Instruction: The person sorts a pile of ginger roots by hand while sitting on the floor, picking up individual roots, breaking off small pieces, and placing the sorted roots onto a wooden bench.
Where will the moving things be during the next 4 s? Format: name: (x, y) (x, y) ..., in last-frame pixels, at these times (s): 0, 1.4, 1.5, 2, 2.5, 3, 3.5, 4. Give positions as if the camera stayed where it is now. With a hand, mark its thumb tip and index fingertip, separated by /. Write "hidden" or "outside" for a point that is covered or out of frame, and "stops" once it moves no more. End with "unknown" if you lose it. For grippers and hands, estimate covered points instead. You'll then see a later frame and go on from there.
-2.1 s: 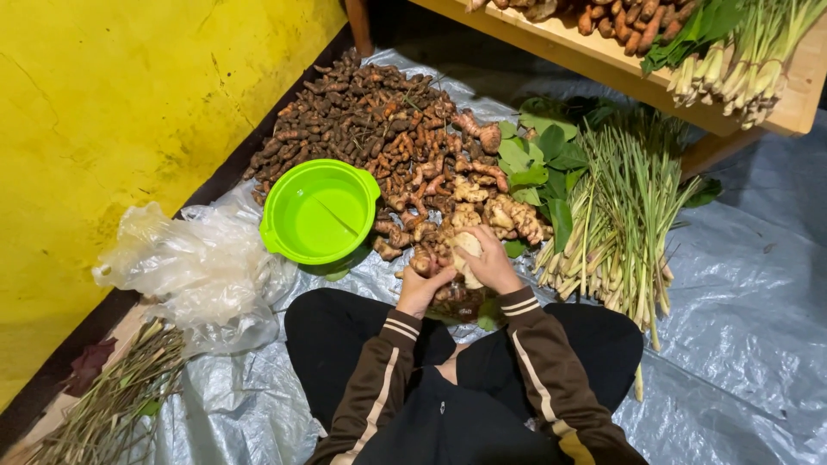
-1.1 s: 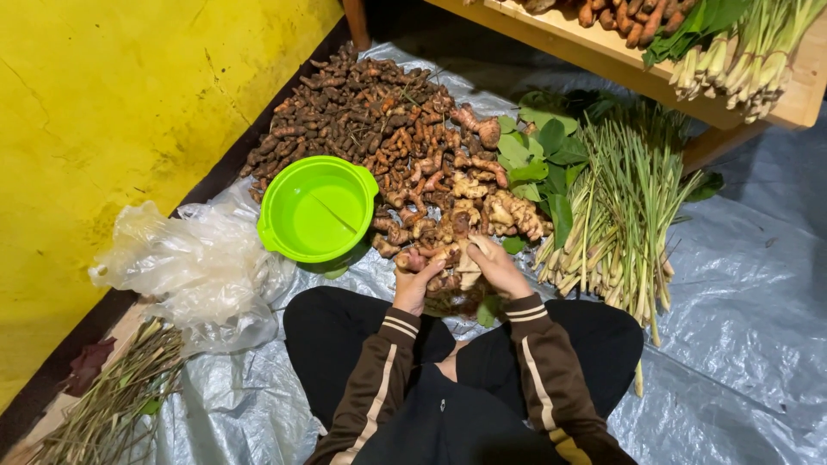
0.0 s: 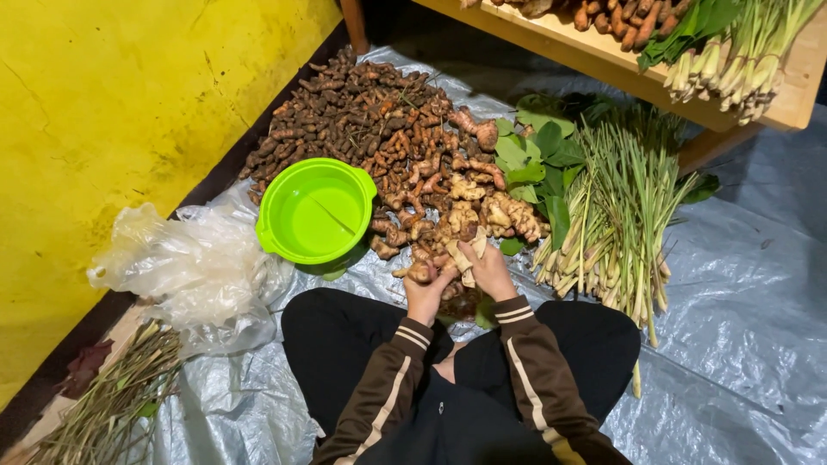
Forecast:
beige cloth: (467, 254) (494, 259) (483, 260) (498, 256) (472, 247) (495, 243) (492, 233) (498, 243)
large knobby pinkish ginger root: (433, 266) (437, 257) (437, 256) (442, 251) (450, 274) (461, 271) (454, 253) (456, 245)
left hand: (455, 269)/(439, 277) (447, 254)/(440, 252) (455, 263)/(443, 259) (468, 272)/(458, 259) (470, 293)/(460, 291) (472, 296)/(459, 293) (473, 272)/(448, 276) (472, 262)/(454, 259)
right hand: (456, 243)/(458, 249) (522, 240)/(505, 231) (495, 249)/(487, 252) (526, 238)/(513, 243) (461, 247)/(466, 248) (498, 202)/(493, 229) (487, 231)/(485, 245) (500, 238)/(496, 236)

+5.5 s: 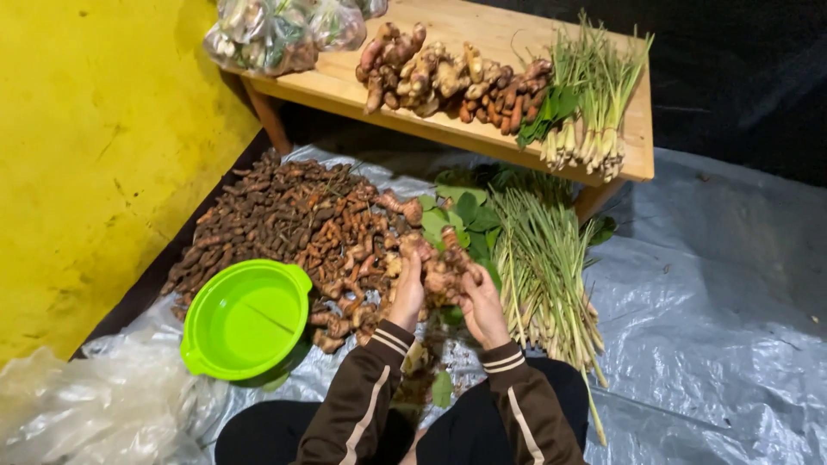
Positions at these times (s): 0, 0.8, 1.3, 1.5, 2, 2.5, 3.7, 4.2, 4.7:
beige cloth: (413, 358) (413, 358) (413, 358) (413, 358) (413, 358) (413, 358) (437, 328) (427, 346) (429, 320)
large knobby pinkish ginger root: (443, 266) (534, 55) (538, 69) (531, 68) stops
knobby brown ginger root: hidden hidden hidden hidden hidden hidden (317, 324) (317, 319) (368, 343)
left hand: (416, 251)/(408, 254) (448, 183)/(449, 173) (461, 174)/(461, 163) (458, 184)/(458, 175) (424, 241)/(426, 231) (378, 313)/(377, 304) (334, 330)/(309, 325) (332, 323)/(321, 327) (360, 348)/(361, 333)
right hand: (466, 273)/(466, 264) (548, 62)/(555, 64) (549, 78)/(565, 67) (542, 86)/(553, 74) (537, 128)/(530, 132) (426, 334)/(432, 321) (447, 321)/(445, 316) (440, 325)/(432, 317) (438, 313)/(434, 300)

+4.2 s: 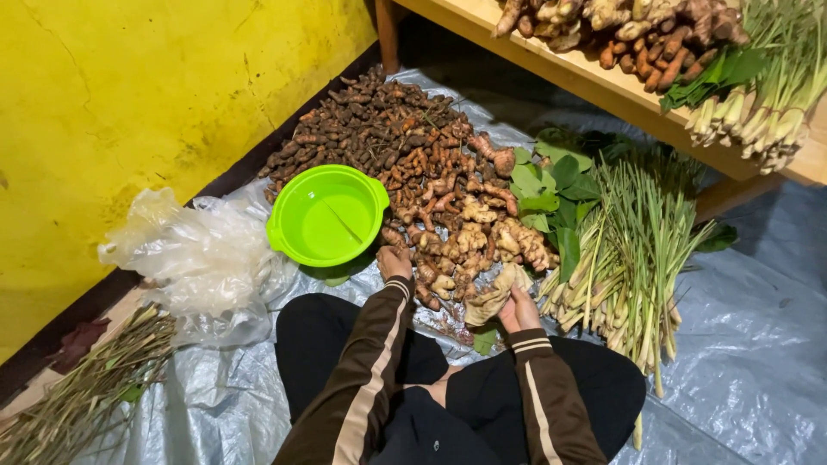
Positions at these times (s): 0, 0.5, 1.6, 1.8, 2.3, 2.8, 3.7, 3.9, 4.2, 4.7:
beige cloth: (496, 294) (517, 266) (522, 268) (512, 266) (484, 272) (481, 272) (484, 278) (486, 279) (486, 282) (509, 282)
knobby brown ginger root: (394, 240) (444, 272) (467, 284) (466, 285) (466, 293) (464, 291) (464, 288) (465, 288) (462, 288) (455, 282)
left hand: (406, 247)/(396, 249) (435, 274)/(439, 261) (473, 298)/(463, 271) (473, 301)/(463, 272) (471, 310)/(466, 283) (461, 309)/(461, 283) (461, 306)/(460, 283) (464, 307)/(461, 283) (465, 306)/(461, 282) (471, 294)/(459, 270)
right hand: (511, 281)/(504, 272) (519, 266)/(518, 253) (546, 252)/(536, 250) (508, 265)/(509, 284) (473, 275)/(483, 251) (474, 278)/(482, 263) (477, 279)/(479, 272) (483, 280)/(482, 273) (496, 281)/(489, 274) (518, 278)/(516, 267)

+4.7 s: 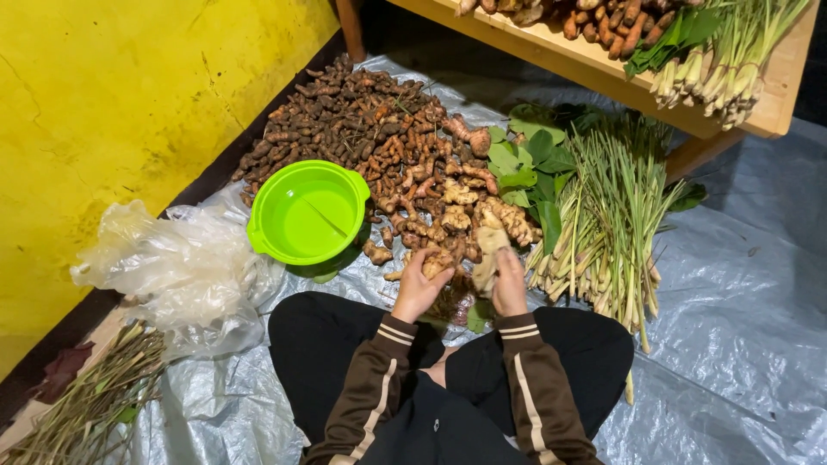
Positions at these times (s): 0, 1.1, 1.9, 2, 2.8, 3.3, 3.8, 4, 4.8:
beige cloth: (488, 256) (486, 235) (478, 258) (461, 257) (474, 264) (462, 271) (463, 250) (470, 255) (470, 247)
knobby brown ginger root: (437, 262) (456, 263) (447, 252) (442, 244) (444, 244) (423, 237) (435, 245) (435, 246) (445, 234)
left hand: (453, 272)/(439, 250) (453, 261)/(458, 253) (439, 251)/(447, 254) (443, 247)/(446, 237) (446, 256)/(434, 231) (425, 247)/(428, 237) (424, 243)/(431, 242) (427, 242)/(434, 239) (438, 249)/(428, 234)
right hand: (499, 251)/(496, 241) (489, 241)/(488, 230) (490, 243)/(474, 242) (461, 260)/(458, 256) (462, 257)/(462, 252) (467, 252)/(459, 252) (447, 265)/(443, 252) (455, 258)/(453, 253) (453, 244)/(469, 228)

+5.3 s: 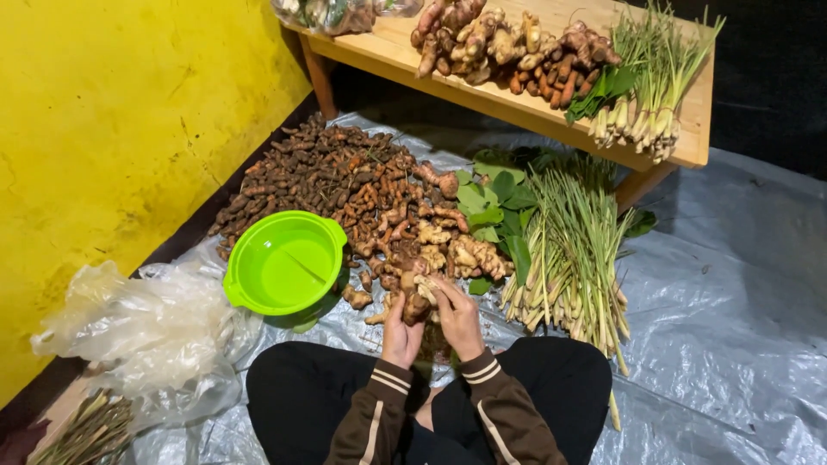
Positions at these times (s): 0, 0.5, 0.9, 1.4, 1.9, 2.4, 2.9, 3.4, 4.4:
beige cloth: (428, 289) (438, 300) (428, 310) (426, 268) (418, 234) (422, 223) (423, 241) (419, 283) (412, 325)
knobby brown ginger root: (413, 294) (419, 291) (409, 281) (458, 232) (576, 48) (559, 32) (564, 35) (564, 35) hidden
left hand: (402, 290)/(411, 279) (405, 292)/(420, 281) (398, 282)/(392, 275) (434, 268)/(419, 244) (424, 225)/(419, 220) (427, 218)/(409, 205) (431, 235)/(417, 230) (428, 284)/(415, 274) (444, 351)/(446, 328)
right hand: (434, 289)/(428, 278) (437, 296)/(435, 282) (422, 304)/(431, 267) (459, 251)/(475, 230) (561, 65)/(592, 50) (553, 44)/(569, 12) (553, 70)/(555, 57) (438, 280)/(439, 264) (451, 308)/(429, 314)

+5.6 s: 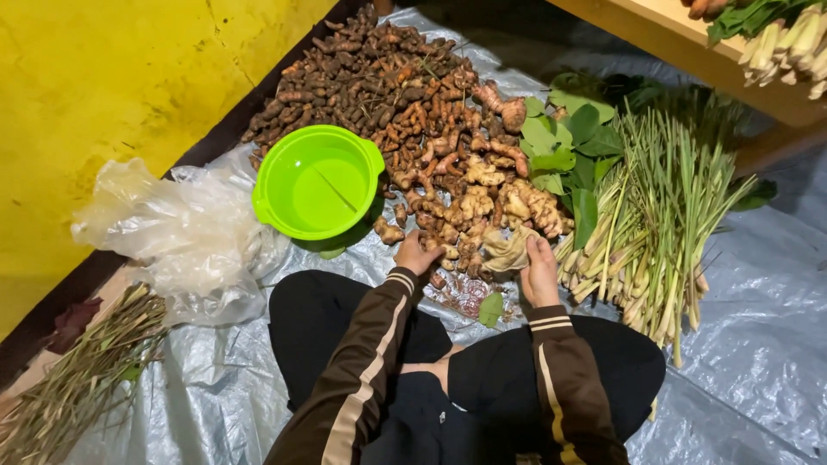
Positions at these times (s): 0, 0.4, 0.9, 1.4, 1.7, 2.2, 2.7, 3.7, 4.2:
beige cloth: (509, 251) (513, 262) (492, 263) (489, 268) (504, 260) (480, 264) (486, 262) (474, 261) (485, 265)
small reddish-brown ginger root: (433, 245) (426, 242) (468, 255) (475, 262) (467, 262) (461, 273) (463, 255) (464, 275) (465, 263)
left hand: (446, 249)/(428, 236) (422, 230)/(411, 218) (457, 257)/(450, 248) (478, 287)/(479, 265) (478, 278)/(472, 258) (476, 268)/(472, 264) (452, 249)/(465, 248) (457, 250)/(462, 254) (454, 244)/(474, 242)
right hand: (532, 237)/(528, 238) (535, 235)/(531, 232) (490, 247)/(498, 233) (486, 243)/(491, 255) (536, 235)/(503, 229) (477, 253)/(477, 244) (493, 241)/(487, 239) (463, 258)/(463, 247) (483, 240)/(480, 235)

